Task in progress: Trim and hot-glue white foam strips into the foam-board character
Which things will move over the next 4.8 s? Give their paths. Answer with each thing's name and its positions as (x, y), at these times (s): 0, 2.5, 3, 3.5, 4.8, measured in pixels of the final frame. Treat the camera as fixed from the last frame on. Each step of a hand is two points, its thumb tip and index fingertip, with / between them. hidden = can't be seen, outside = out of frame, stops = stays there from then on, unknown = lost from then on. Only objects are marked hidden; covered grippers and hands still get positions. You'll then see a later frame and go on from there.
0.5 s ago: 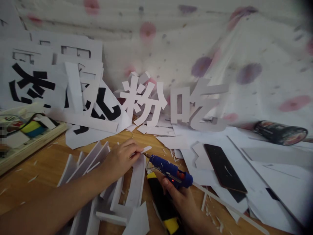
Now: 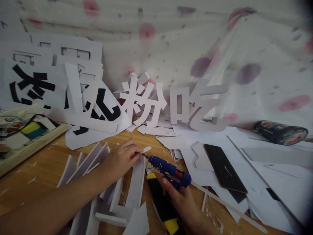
blue hot glue gun: (170, 171) hidden (174, 165) (176, 162) (183, 166)

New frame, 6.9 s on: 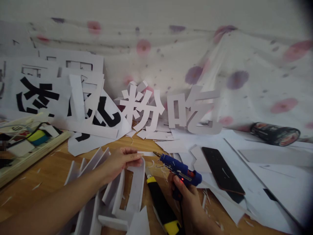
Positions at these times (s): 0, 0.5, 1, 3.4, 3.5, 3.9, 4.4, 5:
small white foam strip: (145, 153) (143, 149) (146, 152) (252, 179) (184, 142) (149, 150) stops
left hand: (143, 154)/(140, 154) (141, 150)/(140, 151) (145, 155)/(144, 156) (240, 184)/(230, 181) (185, 150)/(181, 152) (149, 152)/(146, 156) stops
right hand: (174, 175)/(173, 185) (170, 176)/(168, 181) (171, 175)/(168, 178) unknown

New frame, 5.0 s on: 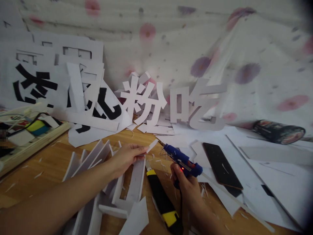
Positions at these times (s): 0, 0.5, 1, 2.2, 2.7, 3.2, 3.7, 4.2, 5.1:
blue hot glue gun: (183, 160) (182, 161) (179, 162) (173, 167) (174, 162) (171, 157) stops
small white foam strip: (152, 146) (151, 146) (151, 145) (150, 144) (147, 141) (147, 137) (123, 164) (117, 164) (103, 184)
left hand: (151, 147)/(149, 150) (151, 147)/(148, 150) (151, 147)/(148, 150) (150, 146)/(148, 149) (148, 142)/(145, 148) (145, 138)/(144, 141) (114, 164)/(113, 166) (112, 177)/(109, 179) (101, 181)/(108, 174)
right hand: (173, 163)/(173, 172) (172, 164)/(173, 173) (170, 166)/(172, 174) (164, 172)/(164, 172) (167, 167)/(167, 164) (165, 165)/(170, 164) (160, 184)/(162, 169) (124, 178)/(111, 164) (108, 183)/(101, 182)

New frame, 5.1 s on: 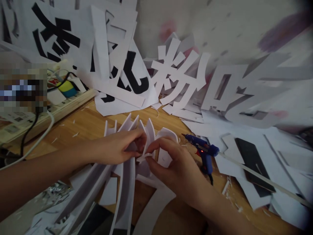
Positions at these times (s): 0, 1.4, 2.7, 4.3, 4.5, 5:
left hand: (139, 154)/(144, 148) (138, 149)/(148, 141) (127, 163)/(147, 139) unknown
right hand: (151, 158)/(147, 156) (142, 163)/(138, 165) (136, 152)/(140, 164) (145, 161)/(140, 153) (145, 164)/(140, 156) (145, 164)/(140, 157)

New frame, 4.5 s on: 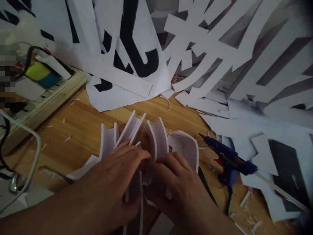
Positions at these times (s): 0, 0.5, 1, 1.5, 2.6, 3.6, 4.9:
left hand: (132, 184)/(154, 163) (135, 184)/(152, 163) (131, 187)/(149, 151) (128, 185)/(149, 148) (121, 175)/(128, 146) (126, 176)/(128, 148) (152, 189)/(165, 134)
right hand: (153, 183)/(147, 176) (153, 183)/(147, 176) (145, 179)/(143, 179) (141, 177)/(140, 171) (146, 170)/(146, 165) (144, 176)/(146, 161) (169, 176)/(158, 172)

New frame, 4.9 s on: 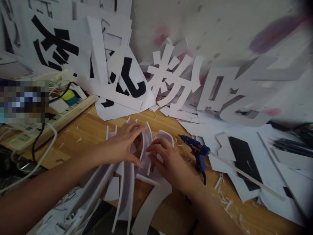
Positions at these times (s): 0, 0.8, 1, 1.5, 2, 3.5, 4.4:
white foam-board character with raised walls: (130, 170) (130, 170) (130, 170) (129, 166) (129, 154) (140, 122) (121, 148)
left hand: (141, 166)/(149, 129) (141, 167)/(149, 133) (144, 151)/(145, 125) (133, 140)/(130, 121) (134, 122)/(134, 93) (145, 93)/(166, 49) (128, 123)/(125, 101)
right hand: (152, 155)/(145, 153) (152, 154)/(144, 153) (154, 152)/(149, 152) (166, 150)/(169, 135) (172, 151)/(181, 130) (174, 153)/(187, 132) (186, 171)/(180, 171)

